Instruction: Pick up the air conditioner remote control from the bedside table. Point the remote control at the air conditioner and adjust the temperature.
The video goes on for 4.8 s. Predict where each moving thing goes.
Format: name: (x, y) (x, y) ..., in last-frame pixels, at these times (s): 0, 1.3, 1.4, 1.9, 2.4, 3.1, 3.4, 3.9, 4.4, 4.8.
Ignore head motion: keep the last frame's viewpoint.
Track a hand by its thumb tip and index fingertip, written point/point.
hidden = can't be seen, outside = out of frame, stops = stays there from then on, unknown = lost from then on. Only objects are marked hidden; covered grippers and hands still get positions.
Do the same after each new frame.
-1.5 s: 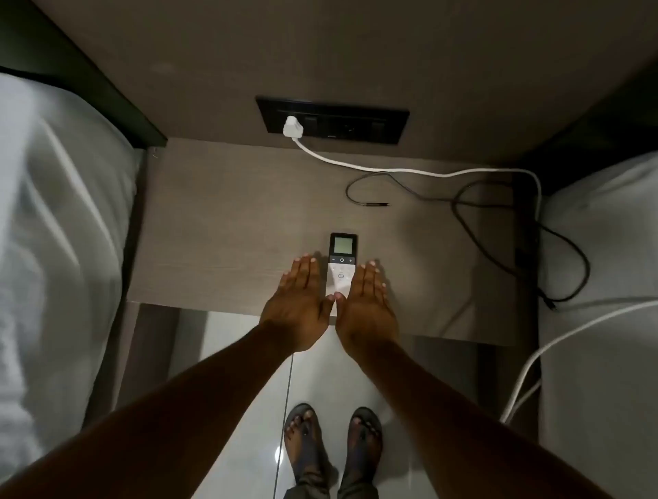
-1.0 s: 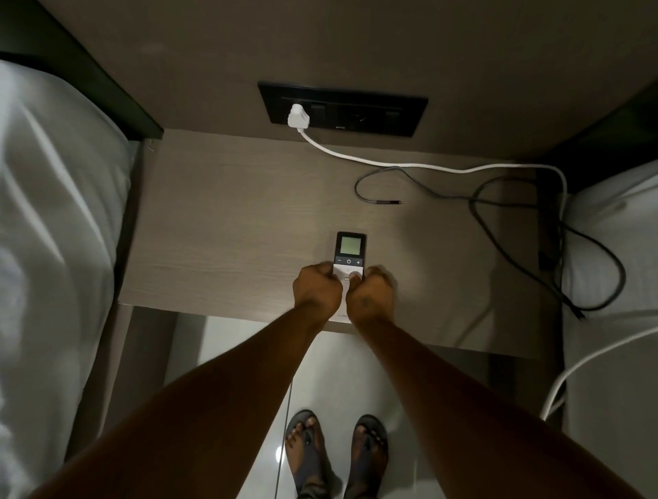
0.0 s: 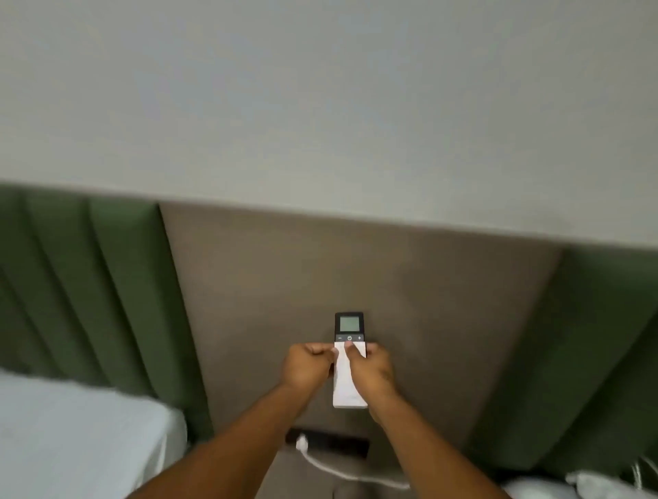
white air conditioner remote control: (350, 359) outside hidden hidden hidden hidden hidden hidden hidden hidden
right hand: (347, 333)/(350, 341) outside unknown

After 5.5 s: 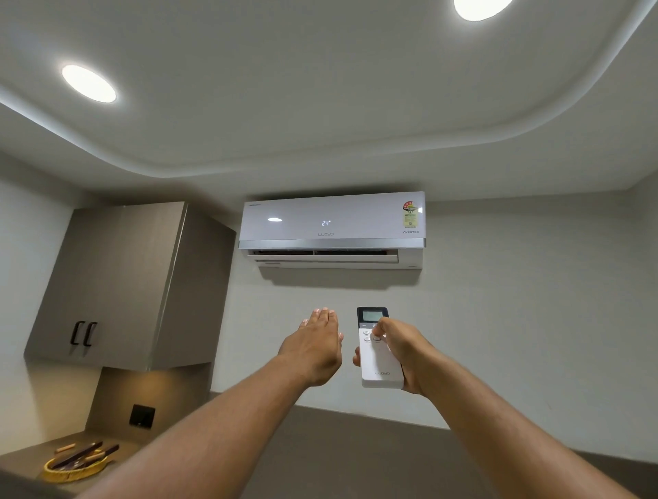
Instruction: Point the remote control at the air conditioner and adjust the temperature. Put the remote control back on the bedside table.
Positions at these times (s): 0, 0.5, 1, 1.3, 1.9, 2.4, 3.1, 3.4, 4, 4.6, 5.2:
white air conditioner remote control: (377, 346) (370, 344) (365, 347) (366, 350) (368, 343) (368, 346) (367, 347) (406, 356) outside hidden hidden
left hand: (339, 333)/(332, 309) (330, 332)/(324, 308) (326, 334)/(321, 310) (329, 336)/(324, 312) (328, 333)/(322, 309) (325, 333)/(320, 309) (328, 337)/(323, 313) (361, 341)/(354, 319) outside unknown
right hand: (375, 339)/(369, 341) (368, 339)/(361, 339) (363, 341)/(357, 342) (364, 344)/(357, 345) (365, 337)/(359, 339) (366, 340)/(361, 341) (366, 341)/(360, 343) (405, 351)/(397, 351) outside unknown

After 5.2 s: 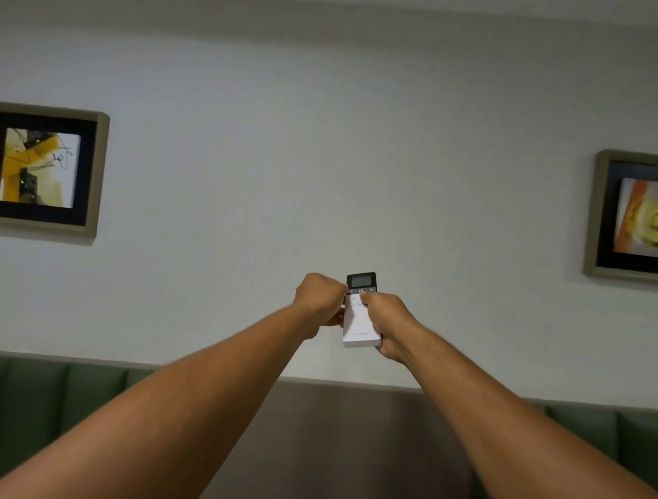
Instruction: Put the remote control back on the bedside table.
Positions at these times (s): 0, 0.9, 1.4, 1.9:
white air conditioner remote control: (361, 309) outside outside outside
left hand: (340, 290)/(345, 299) outside outside outside
right hand: (364, 305)/(356, 303) outside outside outside

